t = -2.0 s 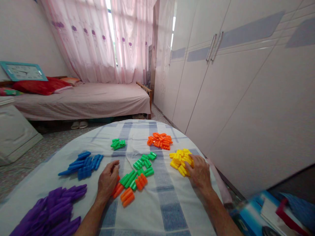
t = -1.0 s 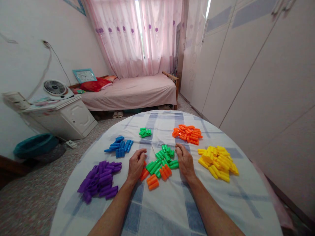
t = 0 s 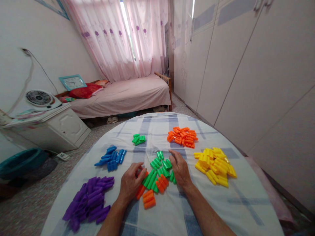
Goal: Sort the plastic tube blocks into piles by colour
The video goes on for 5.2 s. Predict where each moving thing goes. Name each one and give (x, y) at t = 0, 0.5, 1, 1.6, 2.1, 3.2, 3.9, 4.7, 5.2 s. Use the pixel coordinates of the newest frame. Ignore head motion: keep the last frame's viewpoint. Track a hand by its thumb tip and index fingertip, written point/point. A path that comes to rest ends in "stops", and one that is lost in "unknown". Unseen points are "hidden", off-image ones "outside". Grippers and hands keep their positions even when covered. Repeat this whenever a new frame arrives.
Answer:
short orange tube block: (145, 174) (142, 173) (135, 171) (136, 170) (136, 170) (137, 169) (163, 143) (171, 148) (171, 148)
left hand: (145, 170)/(145, 165) (147, 171)/(146, 165) (143, 167)/(143, 162) (144, 167)/(143, 162) (144, 167)/(143, 162) (144, 167)/(143, 161) (168, 144)/(165, 136) (141, 167)/(142, 163) (148, 197)/(147, 181)
right hand: (171, 156)/(168, 151) (168, 159)/(169, 147) (169, 158)/(171, 148) (169, 159)/(170, 146) (167, 159)/(169, 147) (167, 159)/(168, 158) (176, 157)/(170, 157) stops

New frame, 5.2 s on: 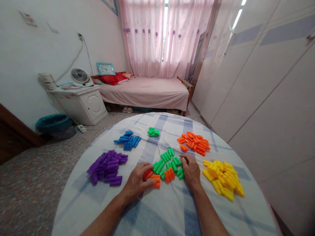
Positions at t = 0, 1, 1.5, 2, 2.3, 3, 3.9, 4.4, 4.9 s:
short orange tube block: (184, 148) (181, 148) (194, 145) hidden hidden hidden hidden hidden hidden
orange three-tube block: (169, 175) (169, 175) (169, 175) (169, 175) (169, 176) (187, 144) hidden hidden hidden
orange three-tube block: (156, 181) (156, 181) (156, 181) (156, 181) (156, 181) (156, 181) (174, 157) hidden hidden
left hand: (156, 182)/(157, 169) (150, 172)/(153, 170) (149, 169)/(152, 169) (149, 168)/(152, 169) (149, 169)/(153, 168) (148, 168)/(152, 169) (147, 168)/(152, 168) (146, 169)/(152, 169) (143, 165)/(150, 161)
right hand: (184, 159)/(180, 157) (179, 151)/(182, 146) (189, 144)/(191, 142) (173, 171)/(171, 163) (169, 179)/(164, 172) (182, 144)/(185, 140) (173, 162)/(175, 156) (174, 156)/(174, 151) (148, 178)/(146, 172)

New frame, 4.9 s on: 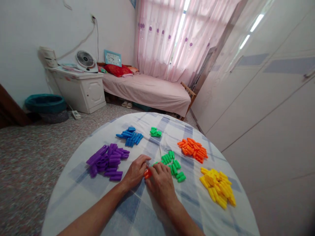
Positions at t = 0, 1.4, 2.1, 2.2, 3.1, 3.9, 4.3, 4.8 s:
long green tube block: (159, 167) (159, 167) (159, 161) (159, 160) (153, 141) hidden hidden hidden
green tube block: (165, 175) (165, 175) (165, 175) (165, 175) (165, 175) (166, 175) (161, 149) (163, 140)
left hand: (146, 164)/(152, 160) (150, 166)/(153, 164) (158, 167)/(158, 160) (157, 165)/(157, 159) (152, 144)/(152, 138) (165, 181)/(167, 174) (160, 151)/(161, 147) (170, 164)/(175, 158)
right hand: (149, 177)/(148, 171) (188, 161)/(190, 154) (187, 163)/(183, 159) (186, 163)/(182, 159) stops

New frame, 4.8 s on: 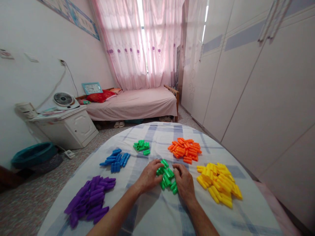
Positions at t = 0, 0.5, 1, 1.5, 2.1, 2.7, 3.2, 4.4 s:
green tube block: (160, 171) (158, 170) (140, 149) hidden hidden hidden hidden hidden
green tube block: (165, 163) (165, 163) (165, 163) (165, 167) (147, 153) hidden hidden hidden
green tube block: (167, 180) (167, 180) (167, 180) (167, 180) (167, 180) (167, 180) (167, 180) (169, 191)
left hand: (161, 176)/(166, 167) (155, 174)/(158, 163) (143, 151)/(142, 146) (163, 170)/(170, 163) (149, 157)/(151, 151) (165, 169)/(163, 169) (157, 176)/(158, 167) (169, 199)/(172, 187)

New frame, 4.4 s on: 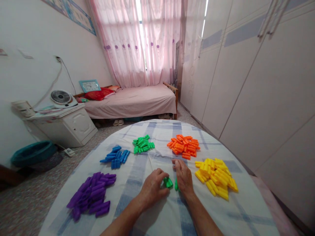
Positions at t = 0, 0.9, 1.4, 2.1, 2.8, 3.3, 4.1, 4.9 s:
green tube block: (176, 185) (178, 182) (158, 155) (154, 151) stops
pile of yellow tube blocks: (216, 176) (216, 176) (216, 176) (216, 176) (213, 171) (197, 172) (167, 180) (170, 182)
pile of purple tube blocks: (92, 194) (92, 194) (92, 194) (92, 194) (92, 194) (92, 194) (92, 194) (108, 195)
left hand: (168, 192)/(171, 181) (178, 190)/(178, 180) (156, 160)/(157, 152) (145, 208)/(148, 191) (143, 203)/(146, 190) (143, 202)/(146, 191) (128, 196)/(134, 187) (101, 181)/(107, 174)
right hand: (177, 161)/(171, 162) (185, 159)/(178, 159) (186, 159)/(178, 159) (168, 178)/(166, 170) (236, 169)/(235, 163) (206, 168)/(202, 161) (180, 175)/(178, 167) (178, 175)/(175, 169)

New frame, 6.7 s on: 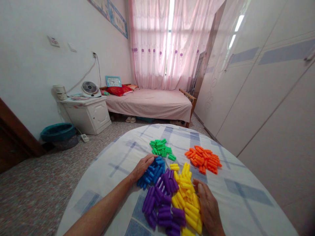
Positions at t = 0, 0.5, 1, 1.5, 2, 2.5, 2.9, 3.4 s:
green tube block: (172, 157) (172, 157) (172, 157) (179, 164) hidden hidden hidden hidden
pile of blue tube blocks: (152, 172) (163, 187) (159, 201) stops
pile of green tube blocks: (161, 148) (161, 148) (161, 149) (165, 159) (174, 182) (174, 179) (174, 179) (171, 181)
left hand: (154, 157)/(159, 157) (172, 163)/(177, 162) (159, 137)/(161, 138) (173, 149)/(177, 149) (188, 181)/(193, 175) (181, 163)/(180, 151) (180, 161)/(181, 154) (167, 174)/(168, 161)

